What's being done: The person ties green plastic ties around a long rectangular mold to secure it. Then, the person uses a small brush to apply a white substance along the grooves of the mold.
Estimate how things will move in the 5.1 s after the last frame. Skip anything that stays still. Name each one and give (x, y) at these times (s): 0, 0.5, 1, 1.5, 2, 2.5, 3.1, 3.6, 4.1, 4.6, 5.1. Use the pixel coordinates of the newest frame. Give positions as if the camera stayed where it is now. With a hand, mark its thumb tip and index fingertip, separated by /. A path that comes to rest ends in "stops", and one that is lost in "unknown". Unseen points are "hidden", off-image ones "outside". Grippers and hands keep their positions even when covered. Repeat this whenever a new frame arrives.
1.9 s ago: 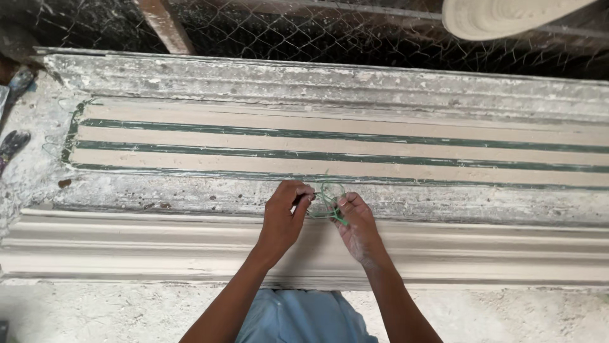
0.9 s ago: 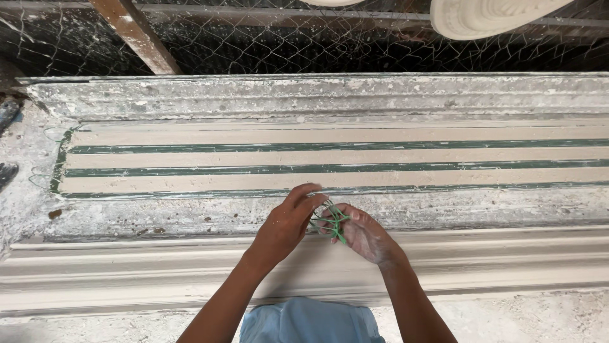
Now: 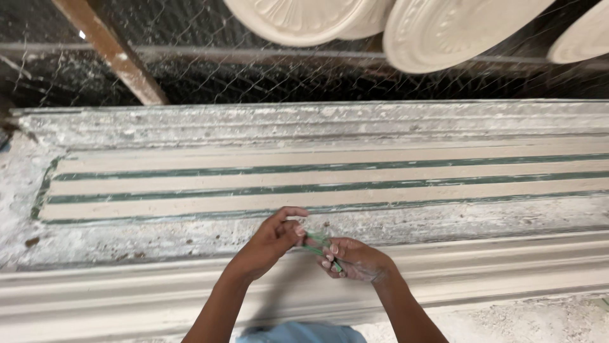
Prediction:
green string ties: (321, 246) (360, 191) outside outside hidden hidden hidden hidden hidden hidden hidden
putty knife with purple handle: outside outside outside outside outside outside (5, 187) (71, 159) (58, 154) (84, 146) (73, 143)
left hand: (304, 233)/(310, 215) (339, 188)/(342, 174) (345, 200)/(344, 178) (313, 220)/(311, 208) (277, 260)/(269, 236) (43, 229)/(17, 220) (15, 201)/outside (61, 180)/(85, 157) (41, 166)/(79, 156) (52, 158)/(88, 153) (53, 147)/(90, 149)
right hand: (336, 244)/(332, 251) (379, 200)/(371, 201) outside (470, 15)/(455, 17) (281, 229)/(254, 242) (231, 219)/(232, 215) (190, 195)/(205, 184) (174, 174)/(184, 161) stops

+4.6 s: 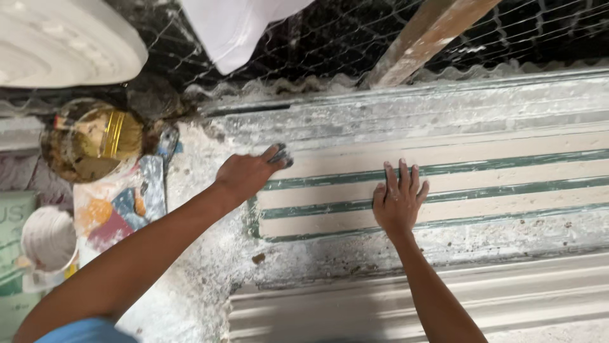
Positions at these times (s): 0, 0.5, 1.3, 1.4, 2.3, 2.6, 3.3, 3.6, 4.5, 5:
putty knife with purple handle: (277, 159) (268, 159) (271, 158) (276, 156) (281, 157) (280, 155) (312, 156) (313, 154) (350, 149) (347, 157)
left hand: (240, 178)/(276, 165) (244, 166)/(283, 161) (232, 169)/(272, 164) (229, 170)/(271, 165) (265, 162)/(299, 161) (260, 159)/(300, 160) (293, 162)/(318, 164) (288, 160)/(315, 164) (326, 163)/(349, 160) (325, 160)/(345, 162)

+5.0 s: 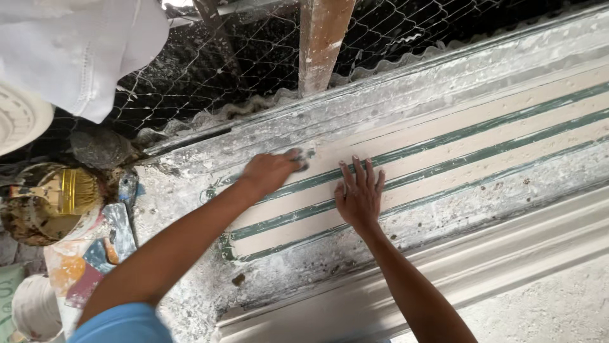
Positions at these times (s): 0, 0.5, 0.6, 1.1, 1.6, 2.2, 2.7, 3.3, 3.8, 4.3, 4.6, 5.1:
putty knife with purple handle: (297, 161) (277, 164) (306, 150) (332, 148) (310, 275) (343, 245) (336, 245) (340, 288) (308, 176) (338, 158) (326, 167) (366, 157)
long green mold filled with plaster: (414, 162) (414, 162) (414, 162) (414, 162) (414, 162) (492, 122) (462, 134) (418, 175) stops
left hand: (277, 168)/(298, 165) (268, 167)/(293, 165) (294, 165)/(299, 159) (321, 155)/(333, 152) (308, 244)/(314, 249) (330, 223)/(335, 226) (328, 230)/(325, 229) (332, 263)/(307, 256) (303, 191)/(322, 182) (327, 180)/(344, 173) (325, 183)/(334, 176) (355, 171)/(373, 168)
right hand: (341, 180)/(343, 160) (340, 180)/(343, 158) (341, 180)/(343, 158) (339, 179)/(348, 160) (466, 167)/(456, 169) (551, 141)/(536, 149) (543, 154)/(533, 157) (540, 156)/(533, 162) (438, 160)/(442, 143) stops

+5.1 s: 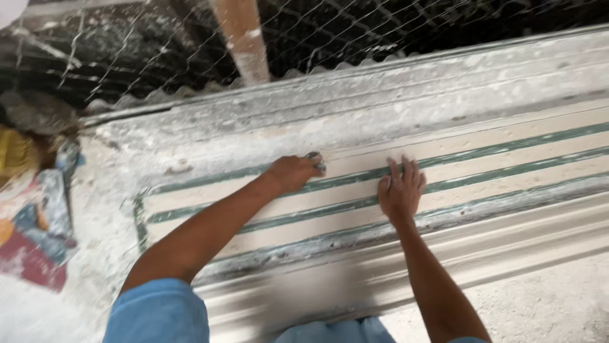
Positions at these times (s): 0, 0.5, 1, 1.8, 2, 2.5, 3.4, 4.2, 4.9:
putty knife with purple handle: (313, 164) (311, 156) (336, 150) (357, 153) (316, 159) (339, 157) (365, 146) (388, 138) (391, 139)
left hand: (300, 176)/(319, 176) (314, 170)/(318, 168) (329, 157)/(346, 162) (353, 161)/(362, 165) (310, 170)/(331, 170) (335, 172)/(352, 165) (368, 152)/(382, 153) (386, 148)/(396, 149) (389, 149)/(405, 148)
right hand: (386, 179)/(391, 161) (387, 178)/(391, 160) (388, 176)/(393, 157) (380, 178)/(385, 159) (382, 179)/(389, 160) (440, 169)/(447, 148) (459, 153)/(464, 136) stops

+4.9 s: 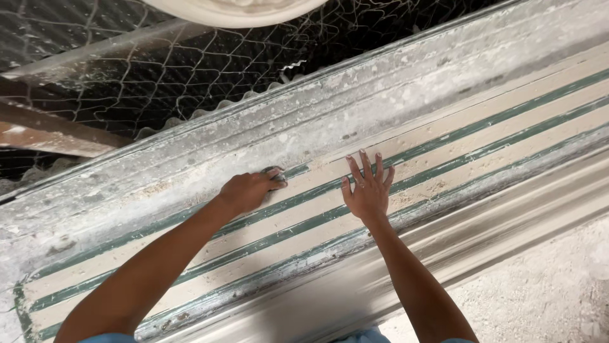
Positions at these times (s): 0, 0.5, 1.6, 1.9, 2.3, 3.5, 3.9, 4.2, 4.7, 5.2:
putty knife with purple handle: (273, 177) (301, 161) (299, 160) (321, 146) (324, 146) (330, 157) (365, 144) (391, 132) (397, 123) (406, 117)
left hand: (271, 189)/(292, 182) (296, 177)/(308, 174) (289, 174)/(309, 171) (306, 166)/(327, 160) (320, 161)/(337, 154) (319, 166)/(343, 162) (353, 157)/(369, 155) (391, 144)/(392, 145) (393, 138)/(405, 132) (399, 134)/(410, 128)
right hand: (345, 178)/(349, 156) (346, 178)/(353, 155) (412, 140)/(414, 122) (412, 142)/(413, 124) (416, 141)/(418, 123) (429, 141)/(430, 121) (430, 141)/(429, 123) (431, 140)/(433, 123) stops

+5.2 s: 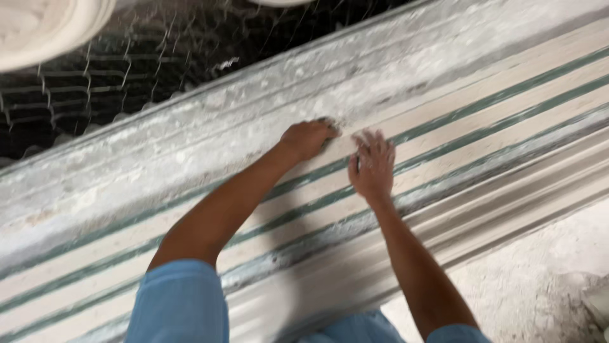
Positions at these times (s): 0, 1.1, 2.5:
putty knife with purple handle: (327, 129) (310, 134) (320, 139)
left hand: (320, 148)/(335, 140) (299, 151)/(316, 142) (306, 156)/(330, 149)
right hand: (353, 155)/(355, 135) (432, 109)/(431, 89) (433, 115)/(435, 94)

